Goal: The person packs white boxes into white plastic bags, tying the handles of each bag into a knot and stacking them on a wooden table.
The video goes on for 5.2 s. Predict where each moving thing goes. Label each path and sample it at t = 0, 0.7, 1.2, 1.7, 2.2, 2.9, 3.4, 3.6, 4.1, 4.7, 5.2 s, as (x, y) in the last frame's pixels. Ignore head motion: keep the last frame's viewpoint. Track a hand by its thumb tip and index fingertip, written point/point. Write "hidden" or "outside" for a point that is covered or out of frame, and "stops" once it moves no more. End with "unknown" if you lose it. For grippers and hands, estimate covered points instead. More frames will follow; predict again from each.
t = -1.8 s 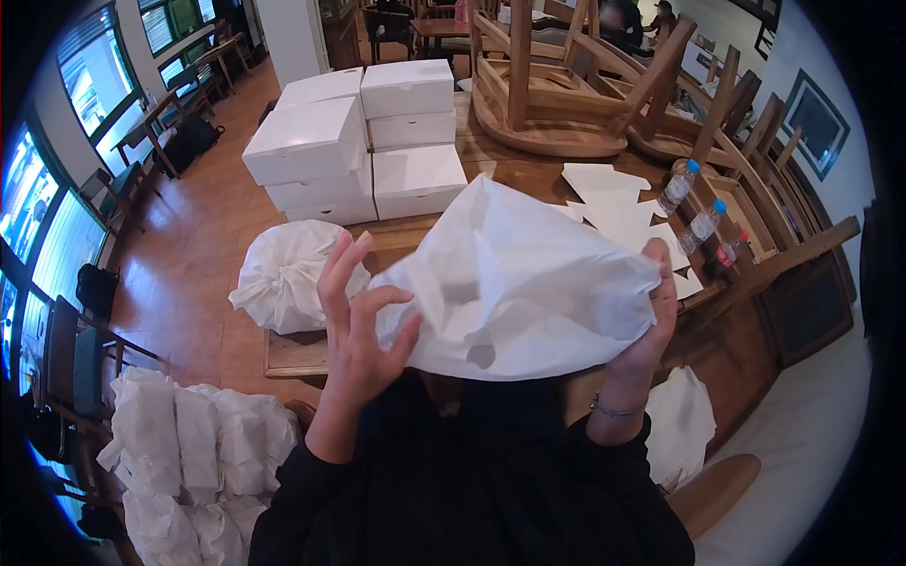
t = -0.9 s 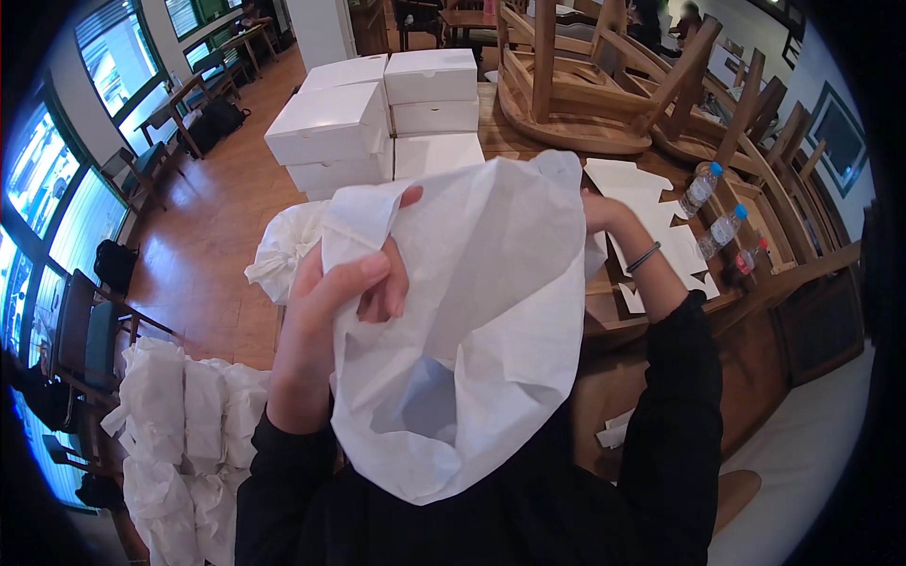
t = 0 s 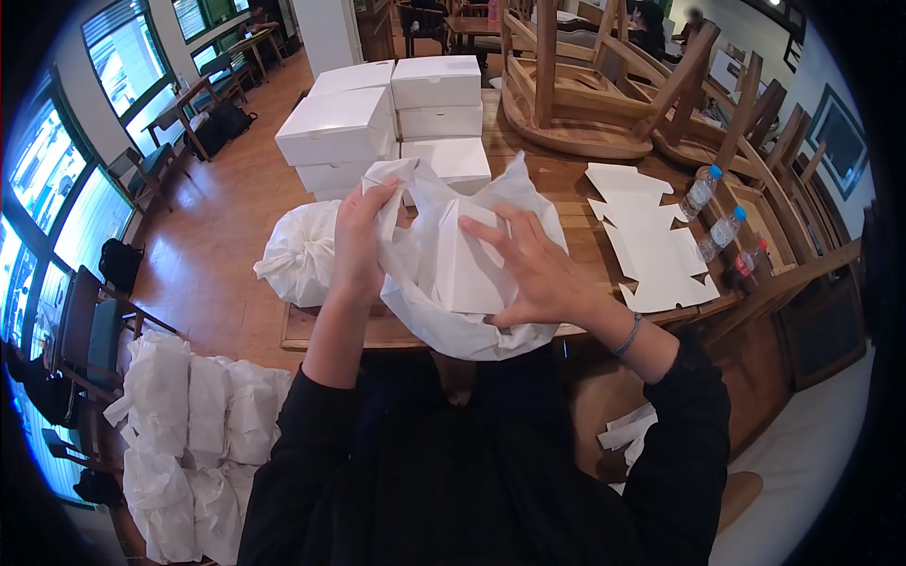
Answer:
white plastic bag: (467, 276) (478, 270) (492, 275) (506, 275) (502, 276) (509, 256) (504, 244) (490, 250) (481, 256) stops
white cardboard box: (476, 258) (495, 259) (507, 259) (516, 275) (509, 268) (499, 257) hidden hidden hidden hidden hidden
left hand: (386, 186)/(404, 186) (476, 212)/(485, 176) (496, 254)/(489, 234) (509, 297)/(494, 270) (527, 296)/(514, 283) (474, 201)/(465, 188) (485, 161)/(488, 165) (467, 172)/(478, 173) (477, 183)/(478, 180) (493, 193)/(499, 185) (487, 201)/(487, 188)
right hand: (496, 313)/(467, 219) (481, 302)/(459, 252) (513, 301)/(549, 285) (565, 291)/(585, 278) (551, 278)/(550, 262) (608, 239)/(608, 220) (543, 171)/(541, 157) (516, 187)/(503, 174) (510, 187)/(508, 176) (492, 192)/(506, 179) (490, 208)/(508, 214)

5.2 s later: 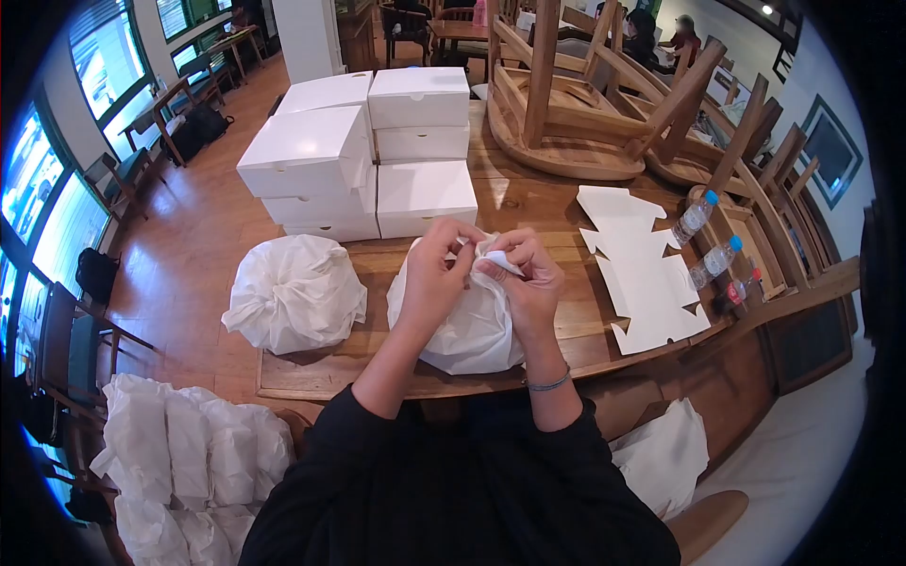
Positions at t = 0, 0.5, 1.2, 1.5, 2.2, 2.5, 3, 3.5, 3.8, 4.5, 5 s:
white plastic bag: (467, 314) (466, 310) (478, 312) (476, 311) (466, 310) (480, 318) (296, 244) (284, 256) (286, 262) (280, 262) (273, 257)
left hand: (476, 248)/(476, 233) (476, 273)/(478, 244) (471, 286)/(478, 284) (465, 304)/(471, 304) (411, 311)/(402, 280) (421, 342)/(404, 298) (135, 346)/(150, 270) (207, 283)/(209, 256) (212, 291)/(213, 264) (207, 312)/(196, 278) (380, 371)/(367, 320)
right hand: (480, 262)/(500, 269) (489, 238)/(505, 246) (488, 250)/(514, 257) (482, 260)/(511, 264) (555, 267)/(551, 254) (546, 345)/(538, 323) (339, 314)/(363, 232) (283, 303)/(320, 235) (291, 309)/(320, 244) (298, 325)/(323, 241) (516, 167)/(554, 154)

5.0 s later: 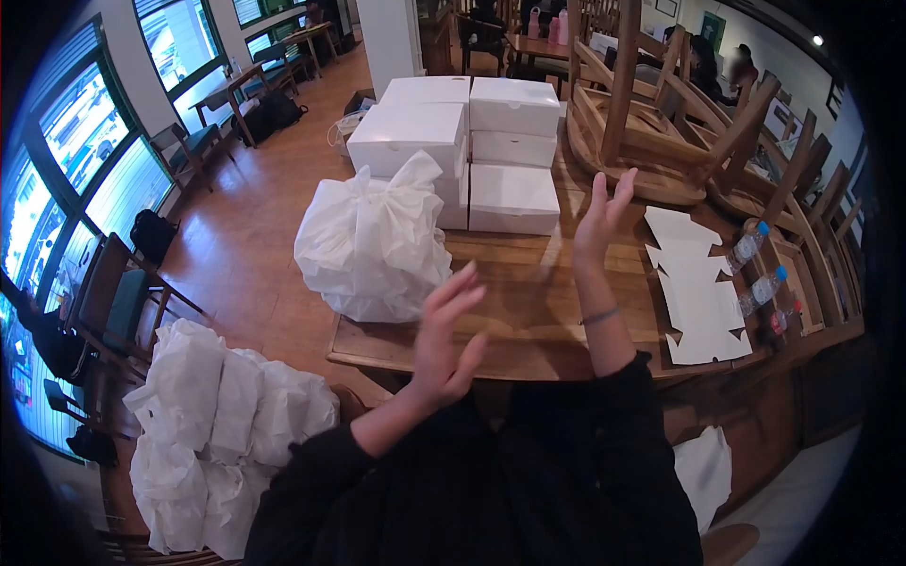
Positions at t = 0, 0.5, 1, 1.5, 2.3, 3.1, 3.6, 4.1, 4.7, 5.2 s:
white cardboard box: (512, 198) (512, 198) (530, 199) (585, 287) (566, 292) stops
white plastic bag: hidden hidden hidden hidden (682, 483) (690, 482) (687, 482) (689, 481) (769, 382) (559, 318)
left hand: (478, 333)/(476, 284) (512, 232)/(475, 210) (519, 241)/(483, 211) (527, 333)/(528, 300) (507, 308)/(506, 283) (509, 312)/(511, 288) (506, 314)/(510, 291) (505, 315)/(512, 295) (497, 328)/(508, 308) (530, 345)/(536, 326)
right hand: (603, 176)/(632, 170) (568, 200)/(586, 197) (572, 201)/(571, 203) (609, 334)/(631, 311) (690, 486)/(704, 486) (652, 489)/(690, 479) (682, 494)/(681, 493) (681, 500)/(684, 502) (798, 400)/(795, 398) (589, 337)/(594, 331)

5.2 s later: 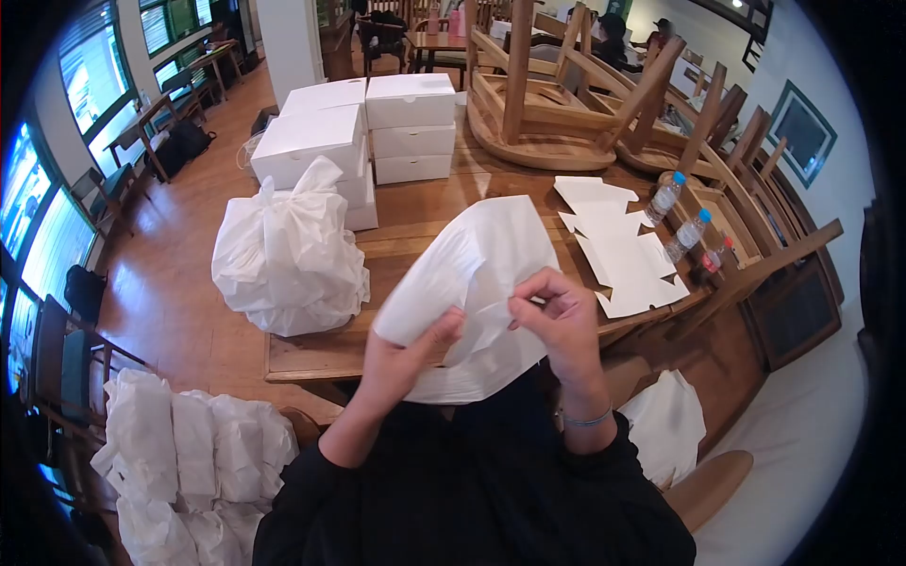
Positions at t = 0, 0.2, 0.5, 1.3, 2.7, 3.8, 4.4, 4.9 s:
white cardboard box: (485, 269) (485, 269) (485, 269) (485, 269) (593, 117) (472, 305) (467, 309) (481, 300)
white plastic bag: (474, 290) (474, 298) (494, 310) (597, 357) (563, 286) (472, 327) (485, 348) (471, 320)
left hand: (452, 322)/(455, 303) (466, 320)/(456, 289) (454, 299)/(449, 289) (534, 398)/(559, 358) (436, 193)/(465, 186) (429, 272)/(462, 199) (480, 259)/(544, 246) (434, 242)/(464, 195)
right hand: (509, 303)/(513, 297) (526, 305)/(531, 298) (579, 283)/(580, 277) (688, 318)/(663, 320) (701, 128)/(659, 56) (516, 342)/(462, 249) (484, 338)/(482, 256) (512, 341)/(458, 262)

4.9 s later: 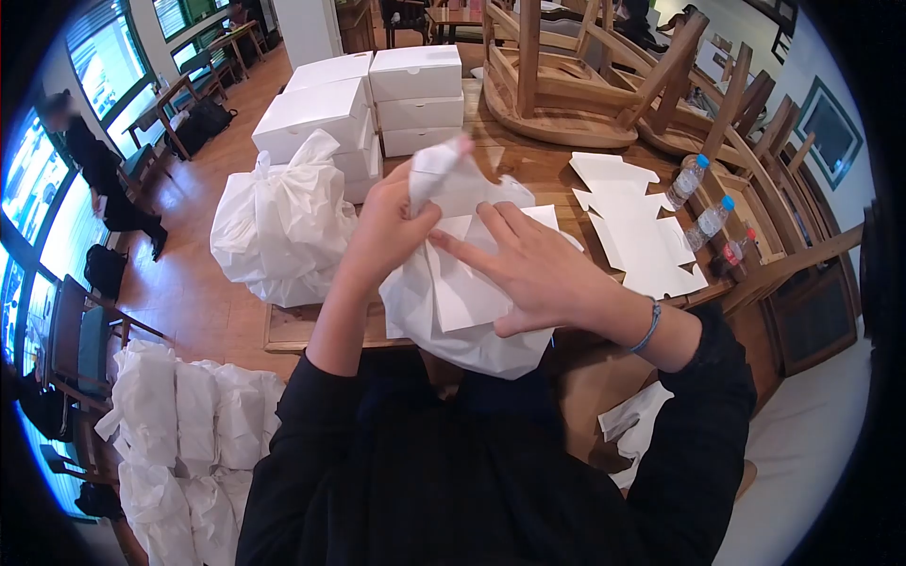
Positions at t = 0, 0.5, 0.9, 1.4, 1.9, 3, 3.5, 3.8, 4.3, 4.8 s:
white cardboard box: (478, 276) (476, 220) (474, 214) (471, 213) hidden hidden hidden hidden (536, 262) (508, 231)
white plastic bag: (460, 297) (486, 255) (480, 251) (475, 247) (490, 175) (481, 221) (491, 252) (492, 247) (496, 239) (489, 201)
left hand: (425, 214)/(456, 165) (453, 237)/(440, 205) (431, 236)/(421, 224) (425, 217)/(411, 216) (500, 261)/(492, 253) (382, 231)/(421, 208) (425, 264)/(425, 240) (425, 279)/(441, 248) (530, 312)/(548, 250) (506, 291)/(533, 205)
right hand: (505, 322)/(448, 235) (477, 243)/(485, 197) (478, 229)/(486, 193) (471, 245)/(488, 197) (548, 167)/(513, 175) (507, 265)/(495, 222) (494, 282)/(491, 257) (491, 292)/(482, 259) (555, 261)/(572, 265) (532, 190)/(535, 207)

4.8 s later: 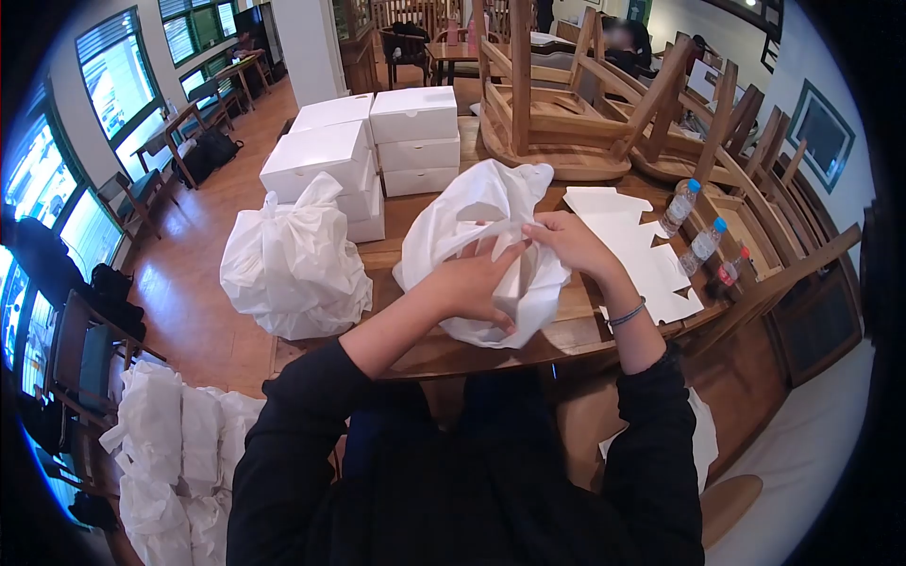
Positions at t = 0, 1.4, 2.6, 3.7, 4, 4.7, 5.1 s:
white plastic bag: (484, 241) (472, 237) (481, 226) (501, 225) (492, 193) (471, 212) (468, 224)
left hand: (501, 325)/(525, 243) (519, 314)/(509, 282) (457, 292)/(460, 280) (500, 219)/(496, 200) (476, 157)/(487, 159) (491, 200)/(484, 204) (453, 167)/(461, 171)
right hand: (525, 228)/(529, 244) (510, 281)/(507, 283) (477, 292)/(444, 266) (546, 214)/(553, 190) (516, 154)/(527, 135) (517, 121)/(512, 128) (478, 176)/(468, 168)

